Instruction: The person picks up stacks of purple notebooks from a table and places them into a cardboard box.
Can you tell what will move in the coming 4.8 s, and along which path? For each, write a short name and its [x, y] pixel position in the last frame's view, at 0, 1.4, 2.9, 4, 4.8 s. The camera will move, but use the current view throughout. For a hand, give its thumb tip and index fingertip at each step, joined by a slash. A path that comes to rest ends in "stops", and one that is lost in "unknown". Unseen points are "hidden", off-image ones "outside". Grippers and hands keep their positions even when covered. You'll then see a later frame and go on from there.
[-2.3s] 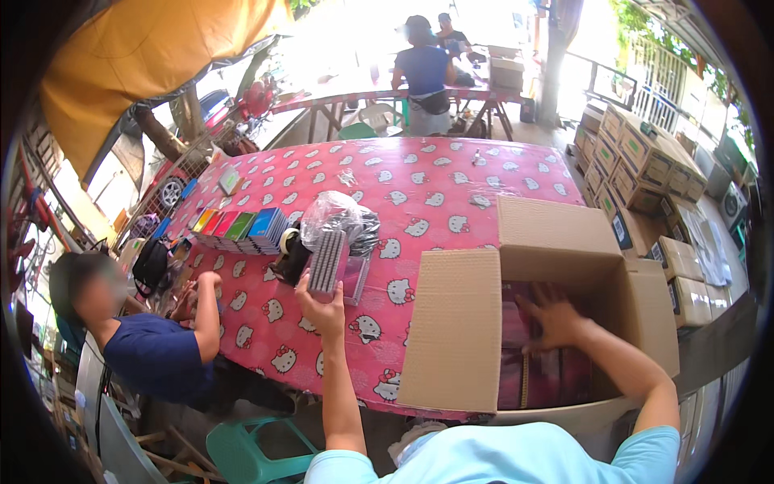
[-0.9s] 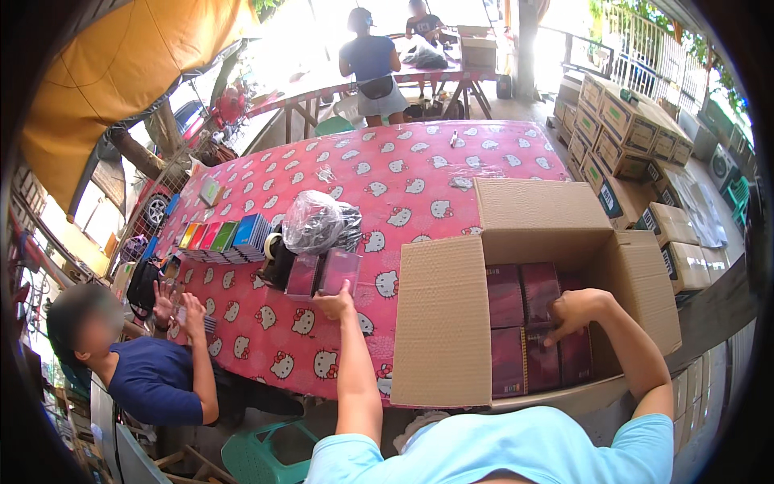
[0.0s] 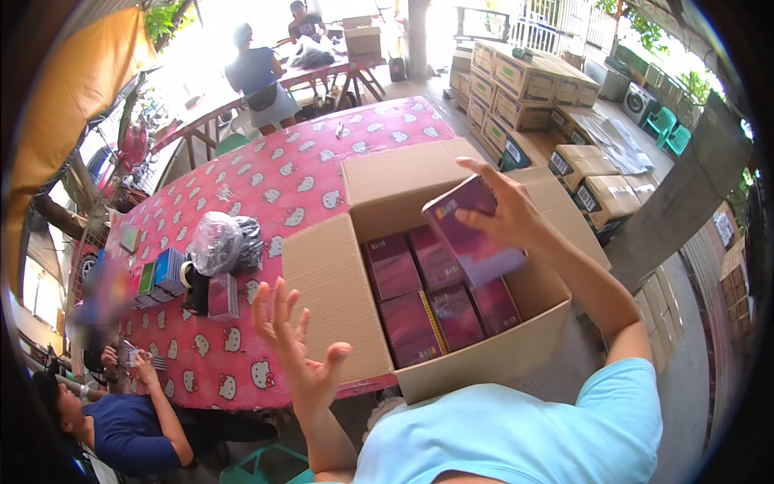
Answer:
open cardboard box: [435, 272] [435, 272] [435, 272] [440, 280] [495, 271]
stack of purple notebooks: [474, 230] [482, 238] [483, 245] stops
stack of purple notebooks: [223, 296] [229, 291] [459, 297] [460, 310] [460, 310]
left hand: [355, 350]/[276, 283] [241, 307]/[218, 302] [242, 392]/[196, 358] [312, 343]/[311, 341] [493, 295]/[511, 275]
right hand: [465, 224]/[472, 158] [470, 290]/[467, 232] [443, 350]/[408, 330] [529, 265]/[516, 265] [598, 285]/[586, 276]

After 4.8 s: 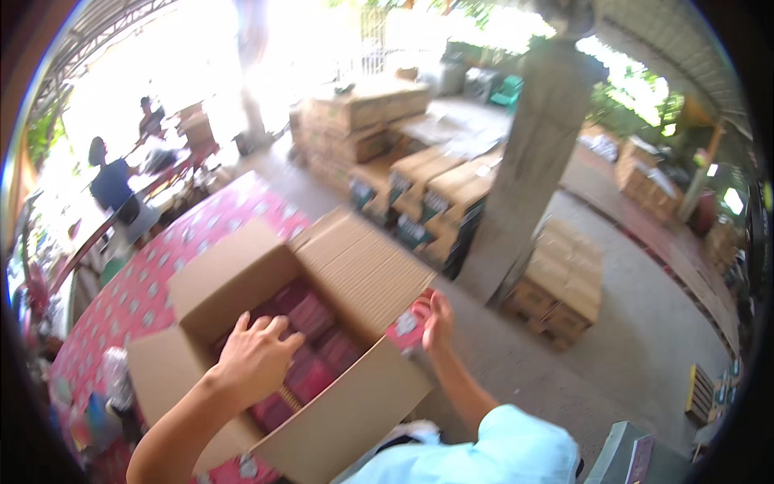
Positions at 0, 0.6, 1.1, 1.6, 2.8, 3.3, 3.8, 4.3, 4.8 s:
open cardboard box: [284, 345] [289, 355] [288, 343] [291, 356] [299, 346] [295, 346] [291, 350] [289, 360] [287, 355]
left hand: [292, 365]/[303, 341] [336, 388]/[328, 380] [339, 390]/[339, 371] [231, 264]/[214, 241] [236, 298]/[230, 295] [205, 241]/[173, 224] [237, 277]/[235, 289] [243, 263]/[219, 240] [165, 249]/[129, 252]
right hand: [433, 296]/[420, 292] [352, 409]/[351, 372] [361, 402]/[353, 377] [351, 362]/[325, 319] [264, 265]/[277, 256] [261, 259]/[271, 247] [245, 251]/[250, 212] [247, 268]/[277, 258] [252, 260]/[260, 256]

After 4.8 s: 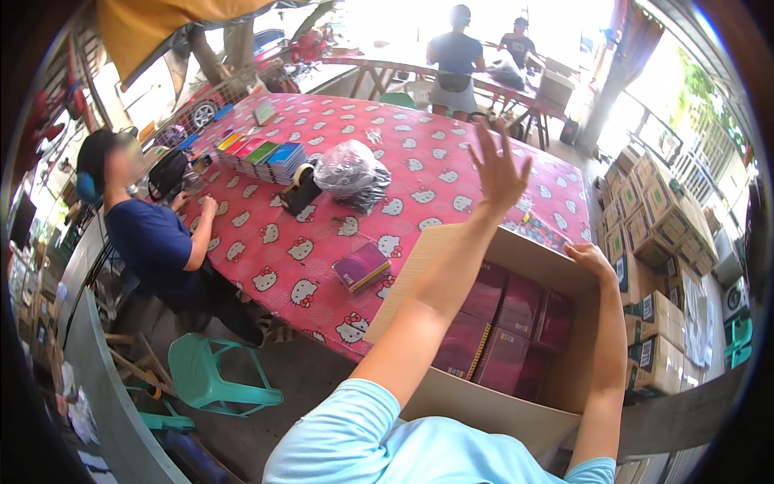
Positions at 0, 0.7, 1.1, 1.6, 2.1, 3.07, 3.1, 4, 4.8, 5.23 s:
stack of purple notebooks: [362, 267] [362, 267] [362, 267] [362, 267] [362, 262] [325, 300] [331, 297] [540, 376] stops
left hand: [535, 163]/[505, 126] [524, 234]/[514, 224] [525, 234]/[515, 224] [495, 190]/[485, 169] [371, 286]/[348, 245] [268, 294]/[298, 269] [272, 292]/[303, 263] [378, 329]/[360, 232] [451, 395]/[417, 300] [447, 395]/[452, 367]
right hand: [566, 248]/[567, 249] [565, 247]/[565, 242] [565, 248]/[567, 243] [561, 246]/[564, 240] [566, 253]/[569, 243] [567, 234]/[572, 207] [555, 244]/[559, 209] [600, 339]/[616, 314] [526, 283]/[542, 243] [489, 302]/[494, 252]

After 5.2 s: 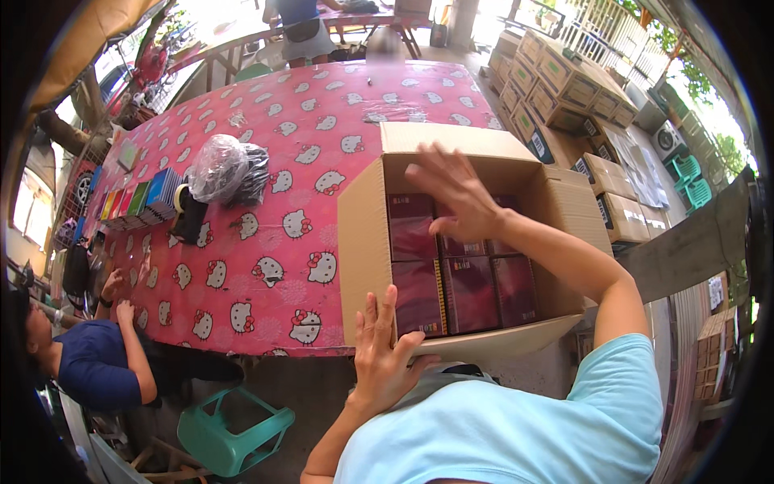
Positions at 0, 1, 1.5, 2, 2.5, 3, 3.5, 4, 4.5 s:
open cardboard box: [457, 248] [422, 231] [400, 219] [441, 234] [454, 240] stops
left hand: [434, 358]/[423, 331] [432, 342]/[417, 322] [427, 330]/[411, 316] [430, 360]/[423, 332] stops
right hand: [428, 241]/[410, 184] [447, 276]/[403, 251] [459, 261]/[402, 246] [472, 294]/[411, 270] [470, 288]/[410, 258] [464, 279]/[411, 250] [461, 278]/[412, 247] [460, 275]/[414, 243] [460, 278]/[411, 249]

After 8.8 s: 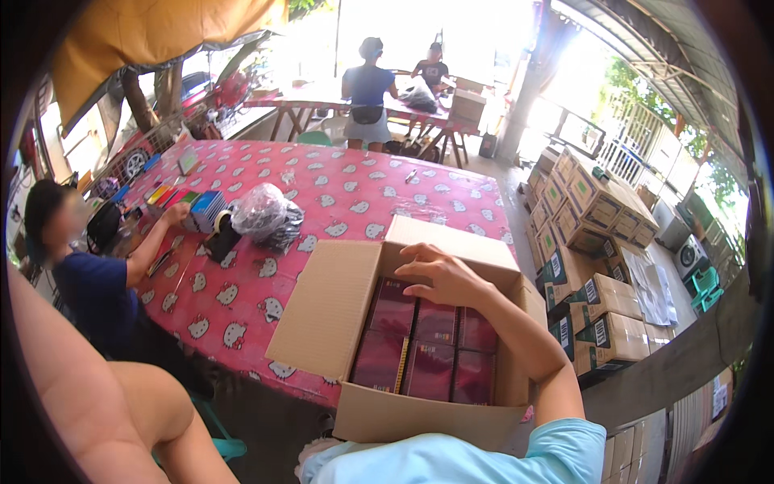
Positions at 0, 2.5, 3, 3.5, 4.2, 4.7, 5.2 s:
open cardboard box: [423, 333] [423, 333] [423, 333] [423, 333] [423, 344] [432, 350] [429, 349]

